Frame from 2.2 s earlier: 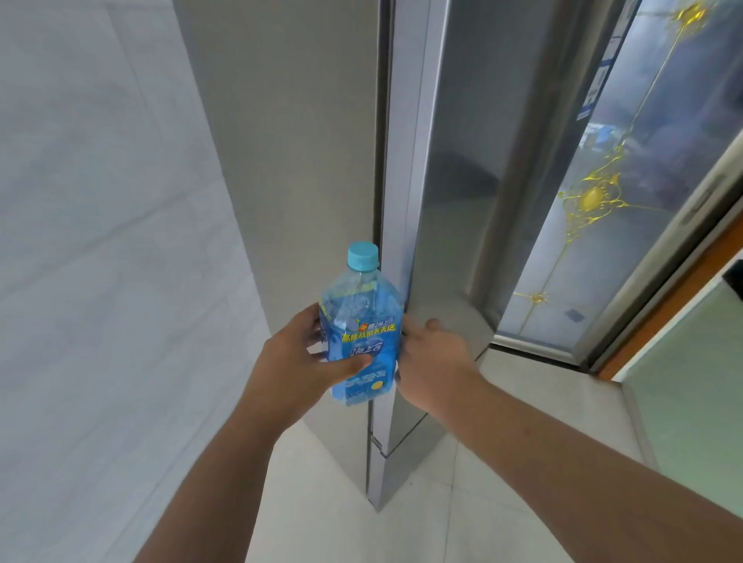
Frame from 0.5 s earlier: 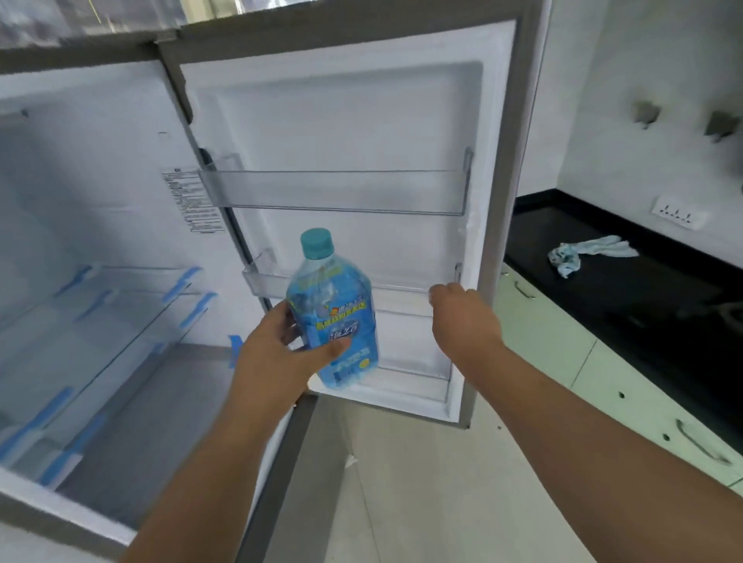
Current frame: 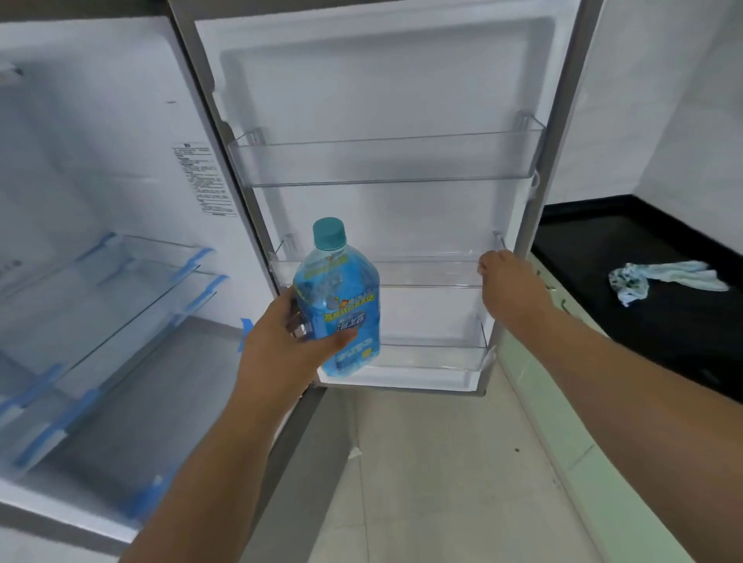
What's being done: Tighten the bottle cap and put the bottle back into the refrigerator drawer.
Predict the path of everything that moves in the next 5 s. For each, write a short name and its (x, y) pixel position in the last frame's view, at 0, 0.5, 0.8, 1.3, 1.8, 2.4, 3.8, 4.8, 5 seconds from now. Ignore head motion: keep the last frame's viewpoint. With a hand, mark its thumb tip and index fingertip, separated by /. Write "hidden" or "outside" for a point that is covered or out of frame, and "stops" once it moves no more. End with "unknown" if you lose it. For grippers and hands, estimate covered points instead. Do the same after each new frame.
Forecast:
blue plastic drink bottle: (338, 302) (279, 301) (223, 333) (167, 400) (155, 434) (149, 433) (179, 405) (250, 455) (253, 468)
gray refrigerator door: (389, 209) (306, 323) stops
clear refrigerator drawer: (157, 418) (157, 418) (157, 418) (157, 418) (157, 418) (210, 397) (238, 423) stops
left hand: (352, 333)/(324, 297) (280, 323)/(257, 287) (215, 352)/(188, 323) (184, 407)/(131, 394) (179, 436)/(128, 430) (175, 438)/(126, 437) (198, 405)/(156, 404) (208, 503)/(203, 509) (224, 503)/(226, 509)
right hand: (501, 278)/(489, 273) (322, 331)/(317, 296) (243, 363)/(235, 330) (208, 399)/(192, 385) (273, 407)/(262, 435) (271, 417)/(248, 438) (208, 409)/(188, 380) (252, 426)/(244, 414) (252, 438)/(247, 427)

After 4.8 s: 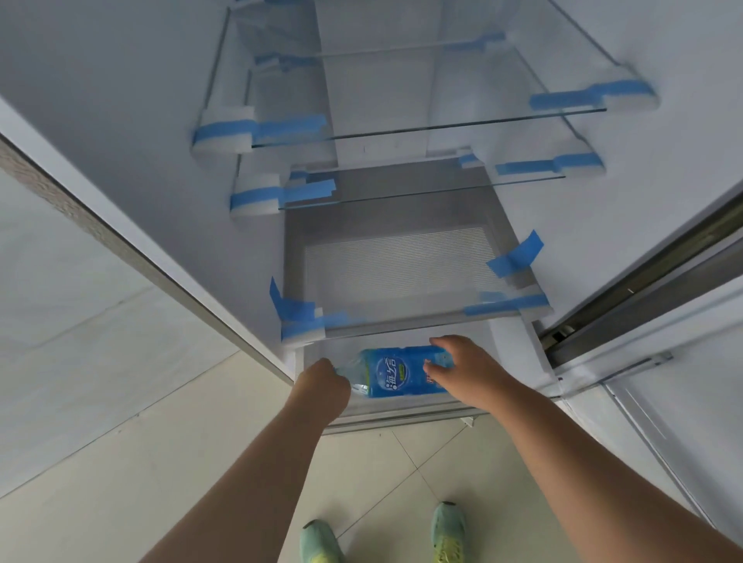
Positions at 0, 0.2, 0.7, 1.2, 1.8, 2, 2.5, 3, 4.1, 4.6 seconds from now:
blue plastic drink bottle: (397, 371) (389, 380) (378, 308) (378, 308) (378, 308) (378, 308) (378, 308) hidden hidden hidden
clear refrigerator drawer: (418, 366) (418, 366) (418, 366) (418, 377) (405, 290) (406, 279) (382, 272) (382, 272) (382, 272) hidden
left hand: (332, 376)/(328, 369) (344, 386)/(341, 388) (344, 367)/(353, 374) (294, 418)/(339, 432) (293, 347)/(342, 352) (289, 338)/(337, 345) (449, 341)/(469, 342) unknown
right hand: (425, 361)/(430, 335) (413, 367)/(420, 344) (432, 360)/(430, 347) (517, 397)/(469, 413) (490, 327)/(454, 337) (488, 322)/(453, 332) (562, 373)/(556, 356) unknown

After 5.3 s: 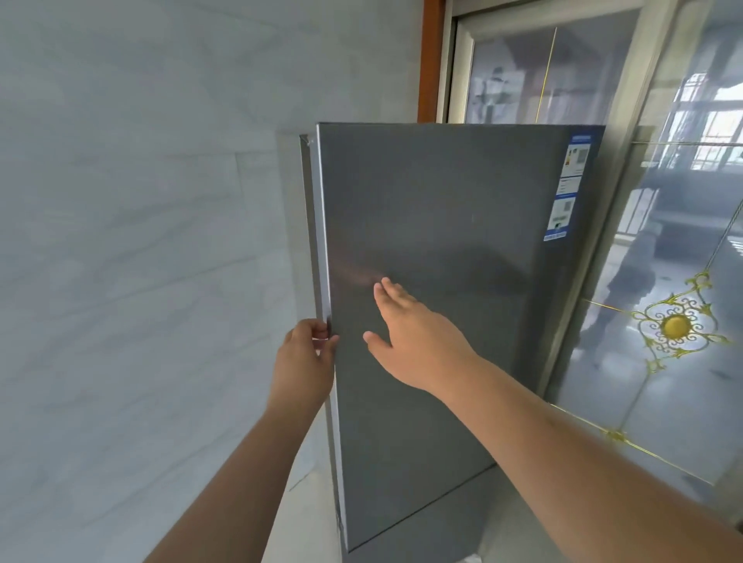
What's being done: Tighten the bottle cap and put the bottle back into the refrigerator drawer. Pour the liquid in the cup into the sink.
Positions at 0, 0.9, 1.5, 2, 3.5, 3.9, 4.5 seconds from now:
gray refrigerator door: (447, 302) (434, 260) hidden hidden hidden hidden hidden
left hand: (333, 336)/(325, 330) (525, 384)/(529, 377) unknown
right hand: (369, 326)/(379, 278) (597, 423)/(632, 403) unknown

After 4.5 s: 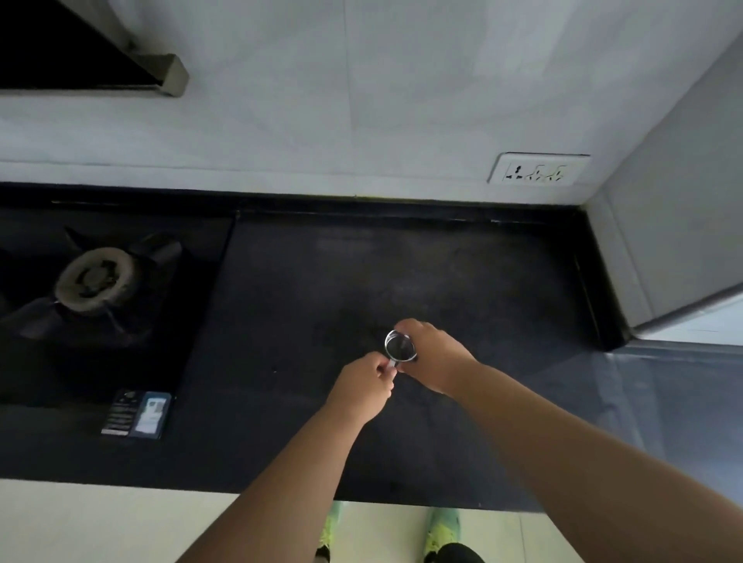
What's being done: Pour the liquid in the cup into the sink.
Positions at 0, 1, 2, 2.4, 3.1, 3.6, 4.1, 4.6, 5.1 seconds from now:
small glass cup with handle: (401, 346) outside hidden hidden hidden hidden hidden outside outside
left hand: (393, 364)/(392, 374) outside unknown
right hand: (398, 362)/(396, 333) outside unknown

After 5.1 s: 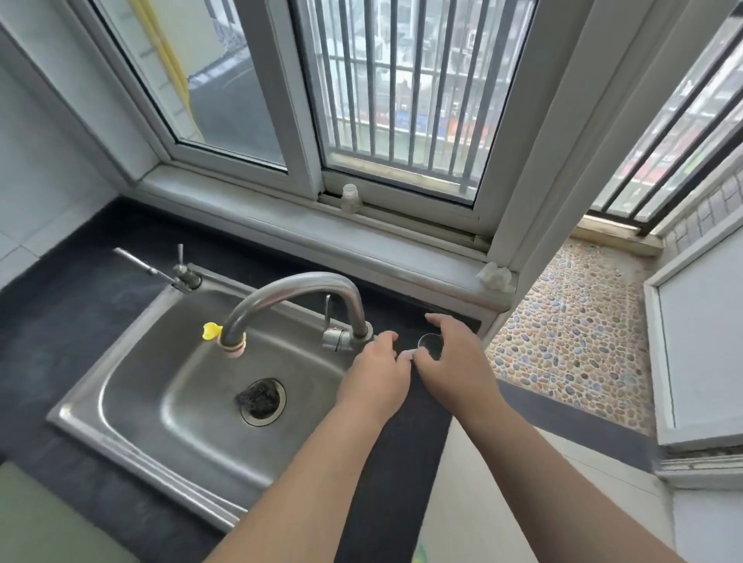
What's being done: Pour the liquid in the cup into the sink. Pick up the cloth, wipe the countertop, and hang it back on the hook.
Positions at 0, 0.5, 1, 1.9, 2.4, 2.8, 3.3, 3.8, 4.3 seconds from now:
left hand: (404, 349)/(396, 336) outside unknown
right hand: (420, 351)/(425, 317) outside/(26, 487) unknown

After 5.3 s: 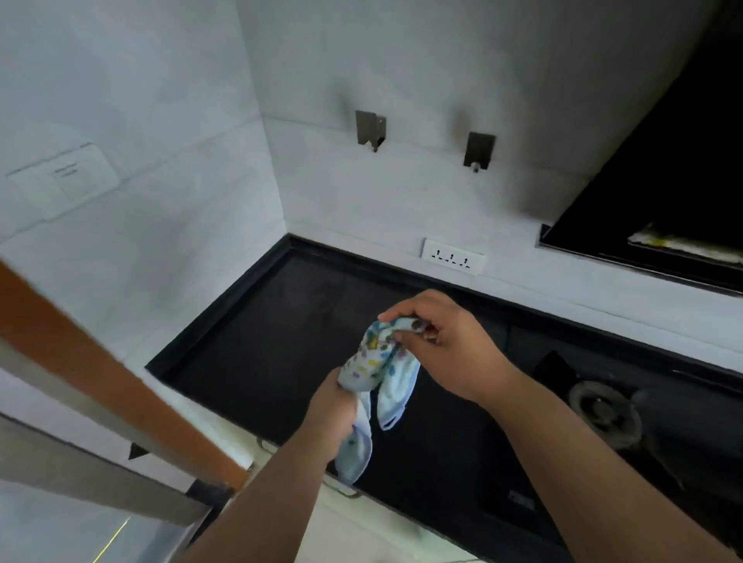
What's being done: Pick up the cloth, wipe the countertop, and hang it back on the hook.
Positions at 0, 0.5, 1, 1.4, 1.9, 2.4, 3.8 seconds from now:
light blue polka-dot cloth: (377, 377) (411, 340) (583, 484) outside hidden hidden hidden
left hand: (377, 395)/(357, 387) (389, 383)/(409, 294) (559, 478)/(614, 441) unknown
right hand: (404, 338)/(383, 319) (415, 341)/(405, 323) (578, 517)/(623, 493) outside unknown

